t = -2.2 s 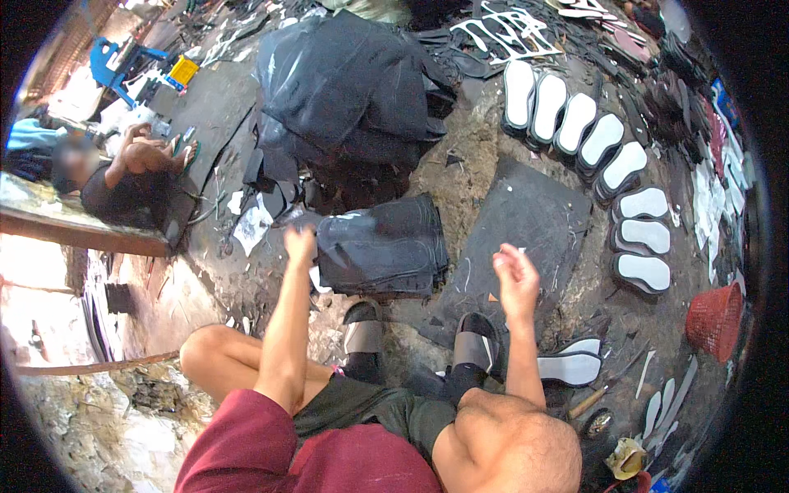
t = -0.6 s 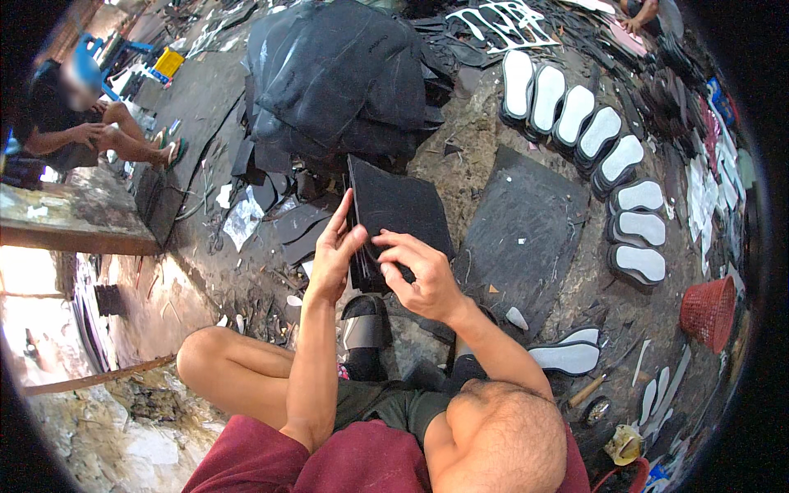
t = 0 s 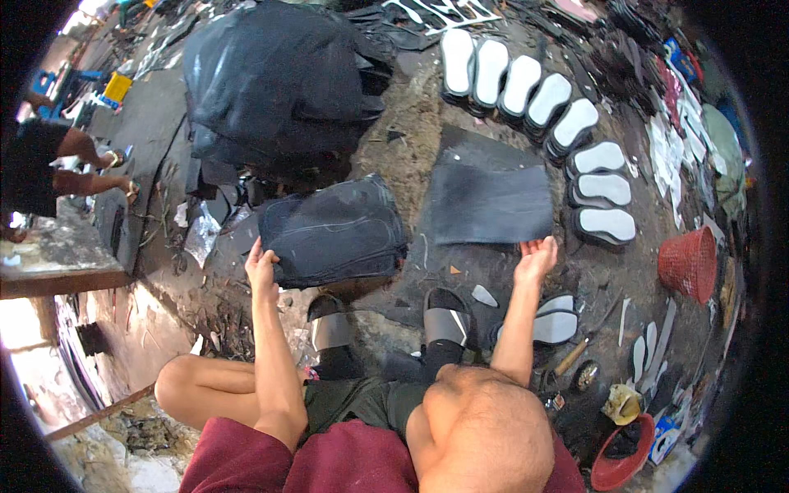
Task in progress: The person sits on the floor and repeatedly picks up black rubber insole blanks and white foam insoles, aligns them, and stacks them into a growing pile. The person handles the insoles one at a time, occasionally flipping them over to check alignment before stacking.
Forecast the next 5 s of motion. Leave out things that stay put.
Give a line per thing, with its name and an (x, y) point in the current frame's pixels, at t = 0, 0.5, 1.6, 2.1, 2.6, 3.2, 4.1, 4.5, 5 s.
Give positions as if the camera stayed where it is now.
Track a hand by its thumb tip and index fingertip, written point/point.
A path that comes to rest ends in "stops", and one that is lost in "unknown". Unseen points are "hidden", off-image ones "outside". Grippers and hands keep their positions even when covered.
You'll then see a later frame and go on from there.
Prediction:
black rubber sheet with traced outlines: (491, 205) (502, 202) (493, 210) (493, 210) (493, 210) (481, 201) (474, 202) (474, 202) (503, 226)
white and black foam insole: (552, 328) (552, 328) (532, 274) (593, 289) (577, 293) (590, 212) (474, 232) (473, 232) (508, 228)
white and black foam insole: (555, 304) (555, 304) (510, 270) (429, 202) (581, 321) stops
left hand: (273, 254)/(264, 234) (481, 247)/(478, 261) (513, 309)/(518, 279) (433, 218)/(451, 214) (507, 296)/(517, 250) (479, 202)/(481, 188) (422, 233)/(413, 228) (422, 236)/(412, 226) (483, 234)/(489, 223)
right hand: (549, 235)/(543, 235) (533, 222)/(547, 225) (498, 324)/(528, 290) (590, 336)/(601, 301) (616, 298)/(630, 287) (632, 245)/(648, 238) (514, 240)/(525, 226) (512, 240)/(523, 227) (531, 268)/(546, 268)

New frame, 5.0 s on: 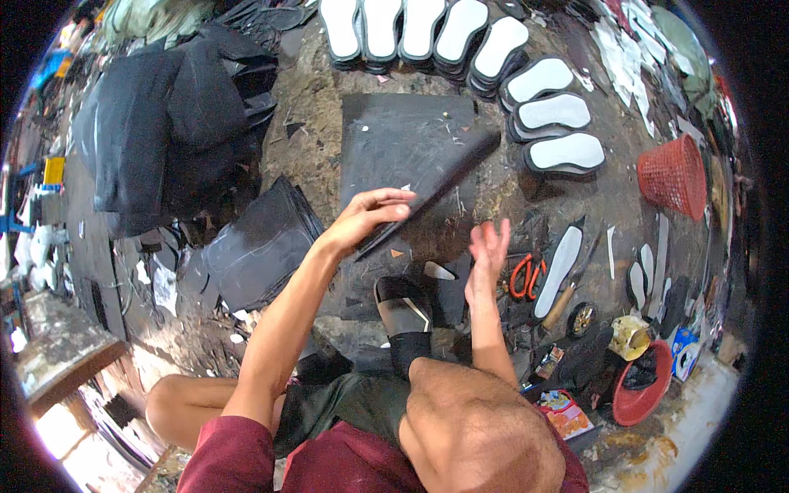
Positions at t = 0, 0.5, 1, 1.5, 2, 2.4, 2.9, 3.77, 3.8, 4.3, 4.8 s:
black rubber sheet with traced outlines: (432, 191) (428, 181) (401, 203) (401, 203) (401, 203) (401, 203) (401, 203) (318, 272) (307, 279) (291, 328) (310, 312)
white and black foam insole: (432, 197) (417, 187) (401, 177) (401, 177) (401, 177) (401, 177) (401, 177) hidden hidden hidden hidden
white and black foam insole: (558, 270) (558, 270) (558, 270) (530, 239) (411, 222) (407, 222) (407, 222) (392, 239) (391, 240) (371, 262) hidden
left hand: (405, 212)/(413, 193) (398, 230)/(418, 221) (412, 232)/(404, 207) (448, 254)/(450, 246) (363, 219)/(351, 207) (354, 222)/(345, 206) (355, 222)/(345, 206) (334, 175)/(349, 176) (323, 168)/(340, 172) (336, 187)/(354, 245) (332, 181)/(394, 183)
right hand: (479, 229)/(501, 220) (477, 211)/(527, 177) (493, 183)/(501, 170) (557, 229)/(594, 190) (469, 217)/(485, 199) (462, 221)/(472, 207) (459, 222)/(470, 207) (402, 300)/(408, 252) (400, 277)/(408, 224) (383, 328)/(409, 315) (398, 255)/(424, 231)

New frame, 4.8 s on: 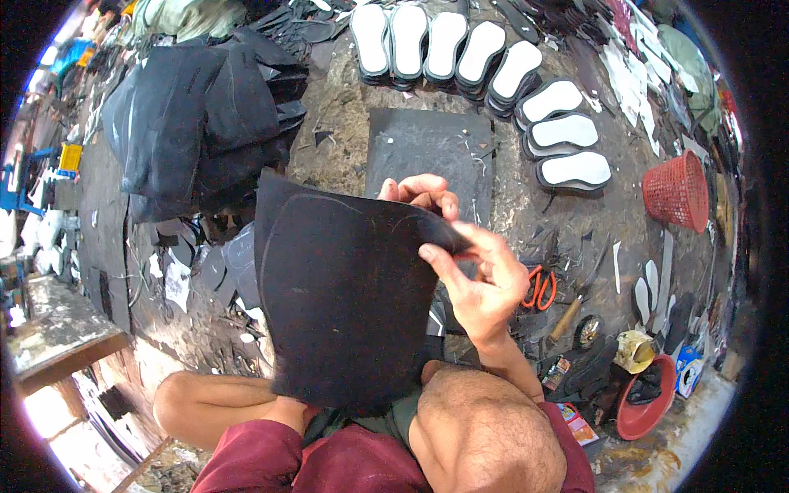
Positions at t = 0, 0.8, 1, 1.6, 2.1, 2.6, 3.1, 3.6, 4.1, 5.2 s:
black rubber sheet with traced outlines: (345, 296) (404, 279) (375, 246) (130, 135) stops
black rubber sheet with traced outlines: hidden hidden hidden (262, 261) (258, 247) (378, 190) (441, 212) (472, 208) stops
stack of black rubber sheets: (244, 261) (244, 261) (244, 261) (286, 256) (274, 256) (288, 253) stops
white and black foam insole: (574, 169) (574, 169) (574, 169) (574, 169) (574, 169) (574, 169) (574, 169) (585, 177) (589, 189) (560, 205)
stack of white foam insoles: (563, 133) (563, 133) (563, 133) (563, 133) (563, 133) (563, 133) (563, 133) (563, 133) (556, 154) (558, 159)
left hand: (374, 178)/(430, 182) (373, 237)/(379, 203) (308, 192)/(320, 185) (231, 276)/(234, 273) (231, 269)/(231, 251) (251, 282)/(239, 271) (370, 216)/(402, 234) (376, 214)/(357, 186) (526, 202)/(543, 186) (481, 272)/(498, 237)
right hand: (429, 248)/(454, 226) (425, 226)/(416, 216) (448, 186)/(437, 170) (340, 242)/(337, 229) (241, 291)/(252, 276) (450, 173)/(451, 170) (381, 299)/(373, 297) (546, 199)/(571, 183) (554, 224)/(579, 202) (530, 289)/(544, 240)

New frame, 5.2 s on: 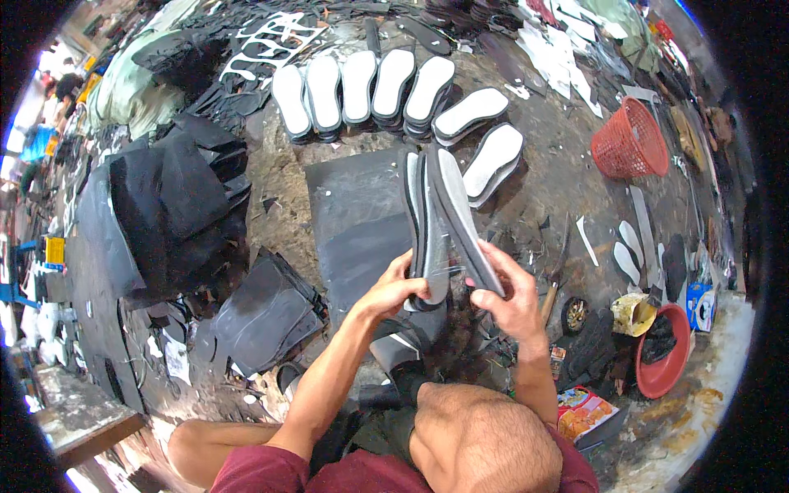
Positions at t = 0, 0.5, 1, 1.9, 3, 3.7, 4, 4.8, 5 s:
black rubber sheet with traced outlines: (367, 256) (367, 256) (367, 256) (367, 256) (367, 256) (367, 256) (367, 256) (292, 308) (275, 316)
white and black foam insole: (459, 216) (563, 226) (541, 234) stops
white and black foam insole: (432, 228) (367, 229) (370, 229) (460, 206) (394, 272) (395, 271) (395, 272) (374, 271) (364, 270)
white and black foam insole: (413, 216) (336, 205) (349, 239) (276, 192) stops
left hand: (428, 293)/(441, 255) (350, 265)/(377, 250) (368, 294)/(379, 256) (403, 301)/(390, 256) (353, 296)/(341, 289) (353, 293)/(343, 287) (352, 292)/(341, 286) (291, 273)/(308, 238) (284, 267)/(311, 220)
right hand: (474, 298)/(479, 246) (548, 259)/(568, 239) (396, 295)/(393, 254) (505, 178)/(519, 149) (449, 255)/(452, 238) (449, 256)/(451, 241) (448, 258)/(456, 241) (352, 263)/(354, 208) (353, 285)/(343, 255)

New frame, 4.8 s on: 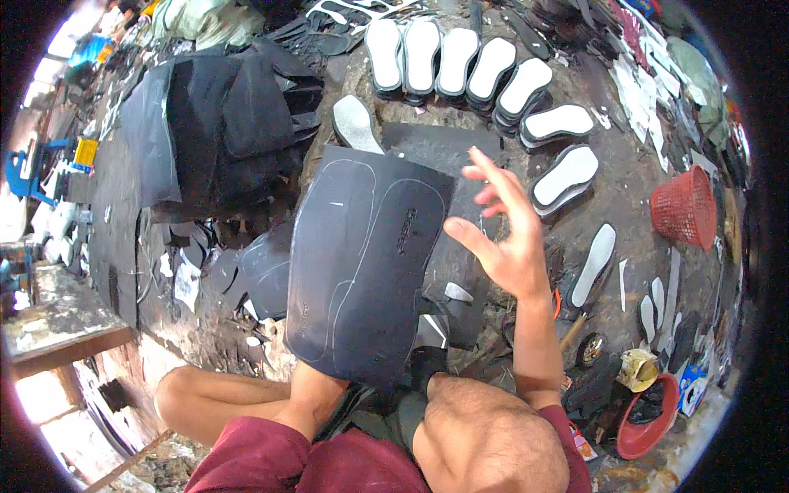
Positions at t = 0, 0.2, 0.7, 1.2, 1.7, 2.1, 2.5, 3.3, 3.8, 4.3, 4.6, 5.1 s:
black rubber sheet with traced outlines: (364, 265) (354, 271) (346, 298) (382, 267) (423, 273) (427, 284) (422, 268) (428, 204) stops
white and black foam insole: (438, 248) (435, 245) (421, 233) hidden hidden hidden hidden (420, 197) stops
white and black foam insole: (355, 124) (355, 124) (355, 124) (355, 124) (355, 124) (355, 124) (355, 124) (355, 124) (346, 98) (449, 250) (435, 231) (427, 231)
left hand: (362, 227)/(391, 195) (363, 218)/(405, 177) (369, 230)/(427, 186) (356, 179)/(374, 165) (394, 242)/(397, 195) (403, 239)/(401, 236) (384, 211)/(385, 222) (412, 229)/(404, 218) (356, 157)/(342, 136) (403, 258)/(400, 244) (383, 241)/(375, 228) (381, 239)/(369, 229)
right hand: (444, 234)/(459, 179) (440, 258)/(444, 224) (443, 262)/(459, 247) (422, 262)/(496, 190) (448, 235)/(440, 216) (450, 232)/(441, 220) (458, 231)/(452, 205) (553, 230)/(561, 220) (489, 213)/(496, 192) (498, 247)/(505, 227) (487, 234)/(495, 216) (479, 236)/(488, 219)

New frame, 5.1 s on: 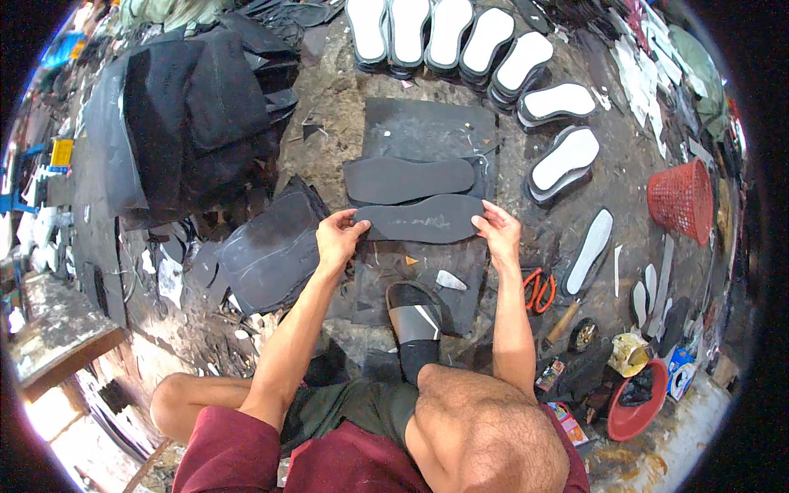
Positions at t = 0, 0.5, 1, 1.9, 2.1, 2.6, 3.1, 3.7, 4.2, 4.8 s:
black rubber sheet with traced outlines: (417, 201) (417, 201) (427, 208) (324, 264) (327, 295) (315, 360) (332, 327) (397, 287) (394, 303) (388, 334)
white and black foam insole: (419, 219) (417, 220) (438, 246) hidden hidden (386, 361) hidden hidden hidden hidden
left hand: (368, 223)/(355, 212) (367, 222)/(352, 210) (365, 247)/(372, 236) (334, 202)/(349, 202) (329, 184)/(347, 193) (356, 214)/(409, 232) (361, 202)/(445, 189) (366, 259)/(368, 170) (361, 261)/(356, 237) (369, 287)/(361, 263)
right hand: (473, 219)/(482, 200) (472, 217)/(487, 204) (485, 234)/(499, 219) (415, 394)/(397, 364) (413, 247)/(427, 180) (411, 340)/(427, 332) (410, 283)/(437, 262) (399, 275)/(418, 213) (406, 253)/(403, 216) (385, 307)/(390, 269)

